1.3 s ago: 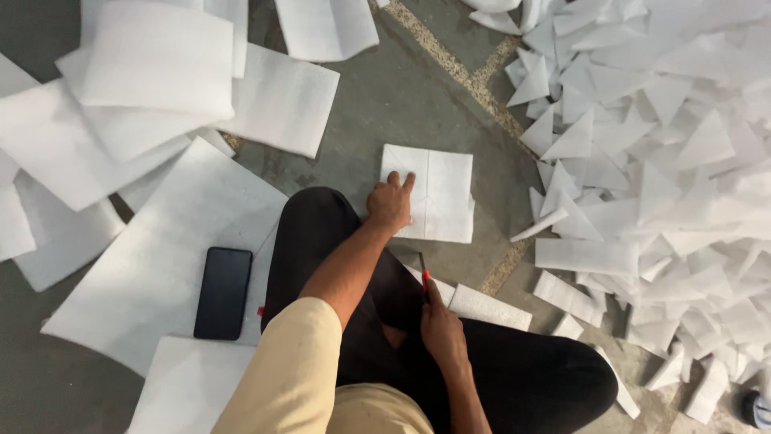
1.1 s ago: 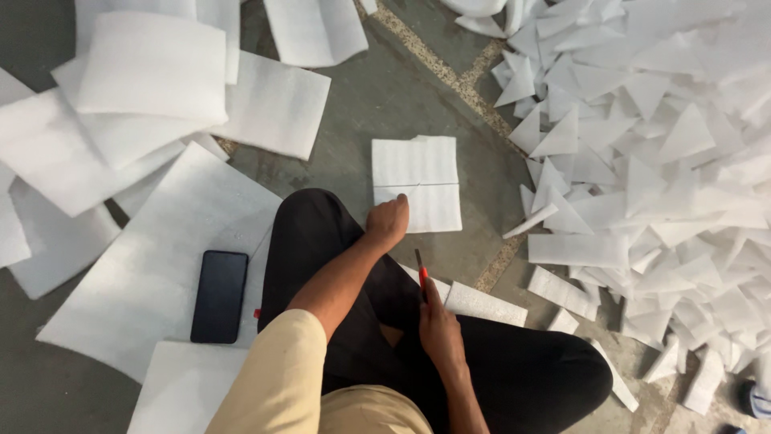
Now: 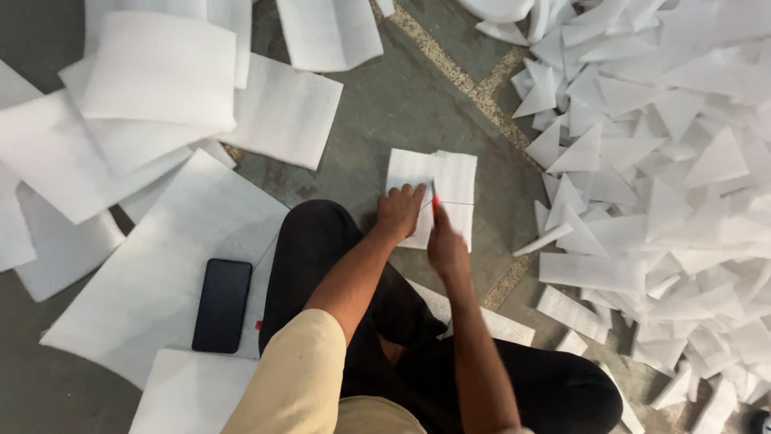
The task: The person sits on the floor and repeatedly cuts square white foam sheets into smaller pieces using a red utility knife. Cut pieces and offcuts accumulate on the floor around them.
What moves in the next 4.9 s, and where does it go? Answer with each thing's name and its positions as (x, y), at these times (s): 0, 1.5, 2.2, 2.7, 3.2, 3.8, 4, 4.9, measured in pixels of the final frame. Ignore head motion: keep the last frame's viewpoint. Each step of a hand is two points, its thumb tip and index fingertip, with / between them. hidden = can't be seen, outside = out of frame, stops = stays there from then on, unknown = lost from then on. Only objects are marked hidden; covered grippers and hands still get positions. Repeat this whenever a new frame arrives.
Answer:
red utility knife: (435, 201) (459, 232) (449, 265) (444, 260) (476, 261) (546, 301) (530, 287) (485, 260)
square white foam sheet: (431, 200) (435, 226) (422, 262) (424, 267) (437, 282) hidden hidden hidden
square white foam sheet: (281, 111) (281, 111) (281, 111) (281, 111) (281, 111) (281, 111) (281, 111) (416, 203)
left hand: (409, 214)/(421, 183) (431, 232)/(431, 215) (422, 249)/(428, 227) (417, 270)/(418, 243) (430, 289)/(429, 249) (595, 243)/(672, 258) (604, 208)/(664, 163) (399, 233)/(414, 218)
right hand: (436, 221)/(437, 200) (437, 241)/(434, 246) (424, 273)/(443, 255) (425, 278)/(442, 269) (457, 268)/(462, 269) (549, 292)/(531, 280) (527, 281)/(512, 272) (462, 274)/(474, 262)

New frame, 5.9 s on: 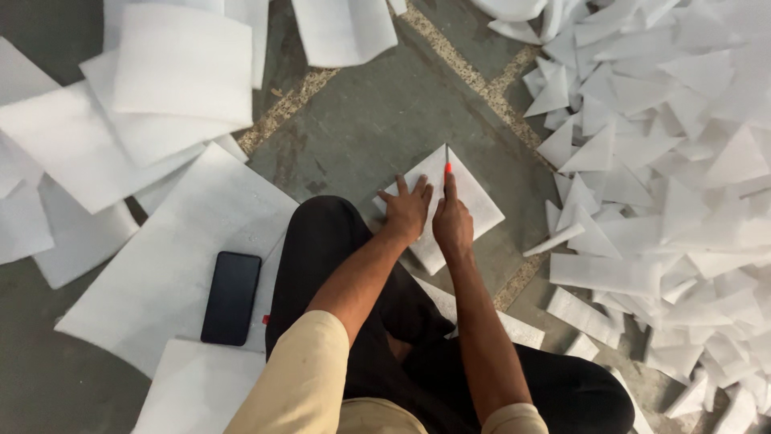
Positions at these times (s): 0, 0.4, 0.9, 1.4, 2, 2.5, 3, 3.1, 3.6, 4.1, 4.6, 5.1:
red utility knife: (448, 170) (447, 163) (439, 301) (446, 253) (452, 155) (440, 269) (448, 232) (449, 211) (450, 183) (437, 295) (446, 239) (449, 175)
left hand: (415, 228)/(429, 182) (418, 222)/(430, 181) (417, 235)/(429, 182) (418, 233)/(430, 177) (423, 207)/(429, 173) (421, 228)/(427, 177) (429, 238)/(429, 190) (430, 238)/(429, 189) (428, 236)/(429, 190) (422, 214)/(423, 190) (425, 227)/(429, 183) (422, 211)/(432, 180)
right hand: (441, 201)/(453, 171) (445, 187)/(451, 163) (443, 330)/(448, 299) (443, 279)/(454, 252) (448, 177)/(457, 153) (439, 294)/(443, 268) (443, 259)/(456, 231) (443, 239)/(455, 211) (447, 208)/(455, 184) (440, 327)/(444, 296) (441, 264)/(453, 238) (444, 200)/(454, 175)

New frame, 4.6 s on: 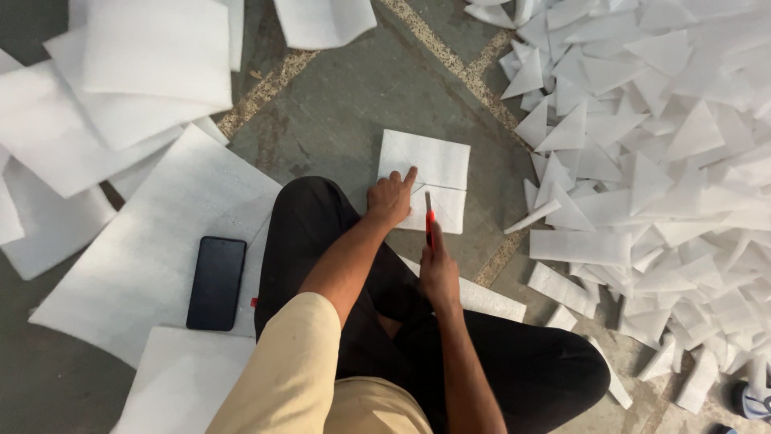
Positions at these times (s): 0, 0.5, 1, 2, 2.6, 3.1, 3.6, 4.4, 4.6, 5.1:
red utility knife: (430, 222) (432, 158) (427, 255) (456, 223) (452, 226) (445, 222) (432, 229) (435, 244) (425, 247) (516, 244)
square white foam sheet: (423, 182) (427, 182) (425, 182) (418, 219) (433, 222) (412, 234) (393, 226) (406, 258) (401, 256) (385, 213)
left hand: (410, 211)/(413, 167) (406, 195)/(416, 164) (404, 200)/(413, 164) (402, 212)/(396, 184) (436, 234)/(425, 205) (409, 230)/(402, 204) (388, 192)/(382, 177) (411, 258)/(408, 213) (384, 282)/(401, 236) (386, 215)/(378, 186)
right hand: (426, 247)/(438, 221) (428, 184)/(437, 158) (425, 286)/(432, 254) (442, 233)/(447, 229) (442, 236)/(435, 225) (424, 244)/(423, 235) (409, 239)/(419, 231) (405, 254)/(431, 231) (403, 278)/(416, 236) (480, 259)/(503, 253)

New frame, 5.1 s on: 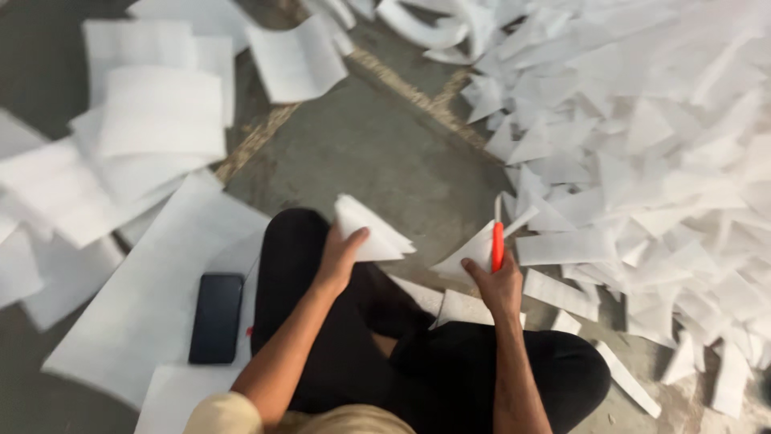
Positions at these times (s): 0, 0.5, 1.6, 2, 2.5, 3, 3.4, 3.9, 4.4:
red utility knife: (498, 244) (437, 255) (479, 245) (479, 248) (479, 253) (506, 250) (513, 250) (537, 258) (478, 246)
square white foam sheet: (370, 234) (418, 312) hidden hidden hidden hidden hidden hidden hidden
curved square white foam sheet: (298, 60) (298, 60) (298, 60) (298, 60) (316, 62) (446, 231) (442, 265) (436, 231) (382, 206)
left hand: (368, 233)/(360, 211) (412, 326)/(410, 263) (447, 183)/(460, 140) (294, 144)/(274, 110) (303, 108)/(281, 85) (381, 247)/(391, 228) (415, 214)/(425, 217) (382, 207)/(387, 210) (396, 235)/(388, 194)
right hand: (466, 263)/(489, 255) (430, 265)/(438, 262) (472, 246)/(458, 243) (468, 249)/(460, 247) (460, 263)/(462, 256) (477, 248)/(488, 242) (483, 251)/(484, 250) (526, 253)/(518, 252) (465, 267)/(472, 248)

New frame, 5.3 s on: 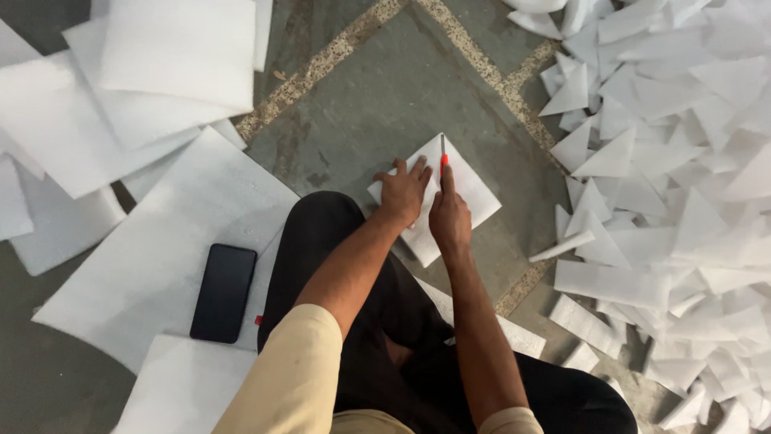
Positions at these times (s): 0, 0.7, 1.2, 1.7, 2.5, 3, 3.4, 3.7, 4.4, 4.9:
red utility knife: (445, 163) (445, 166) (437, 304) (454, 227) (451, 202) (447, 280) (456, 197) (457, 179) (441, 302) (452, 238)
curved square white foam sheet: (435, 199) (436, 197) (445, 205) (449, 209) (448, 191) (460, 208) (453, 206) (452, 201) (454, 206) (454, 215)
left hand: (407, 225)/(427, 166) (411, 226)/(430, 168) (417, 225)/(424, 178) (423, 227)/(436, 176) (427, 214)/(438, 168) (432, 232)/(429, 187) (430, 232)/(436, 180) (426, 222)/(436, 178) (432, 218)/(432, 187) (423, 219)/(438, 191)
right hand: (439, 194)/(450, 163) (443, 189)/(447, 162) (440, 338)/(446, 307) (448, 254)/(462, 225) (449, 226)/(454, 201) (442, 310)/(454, 281) (450, 225)/(463, 197) (450, 208)/(462, 180) (438, 333)/(447, 301) (444, 267)/(459, 240)

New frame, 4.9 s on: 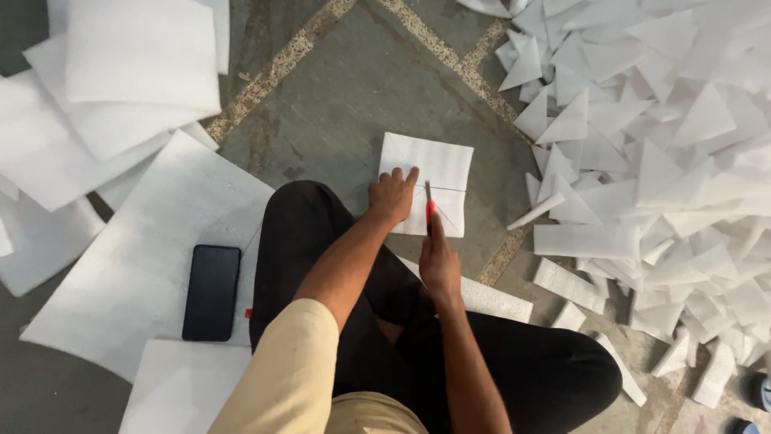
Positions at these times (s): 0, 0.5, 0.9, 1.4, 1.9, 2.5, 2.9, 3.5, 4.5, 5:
red utility knife: (430, 211) (431, 160) (426, 266) (476, 215) (461, 213) (441, 230) (421, 257) (429, 237) (444, 210) (436, 220)
curved square white foam sheet: (424, 184) (425, 184) (425, 185) (428, 204) (427, 217) (410, 233) (397, 255) (406, 246) (569, 319) hidden
left hand: (402, 198)/(413, 168) (406, 194)/(414, 165) (404, 199)/(413, 167) (397, 200)/(386, 168) (436, 208)/(428, 187) (405, 206)/(407, 190) (410, 232)/(415, 220) (402, 247)/(395, 223) (554, 310)/(616, 307) (442, 165)/(446, 114)
right hand: (426, 240)/(437, 212) (427, 183)/(435, 157) (426, 294)/(430, 264) (467, 227)/(472, 220) (445, 224)/(440, 225) (416, 246)/(418, 238) (405, 265)/(421, 255) (412, 253)/(430, 242) (427, 234)/(431, 231) (425, 227)/(423, 229)

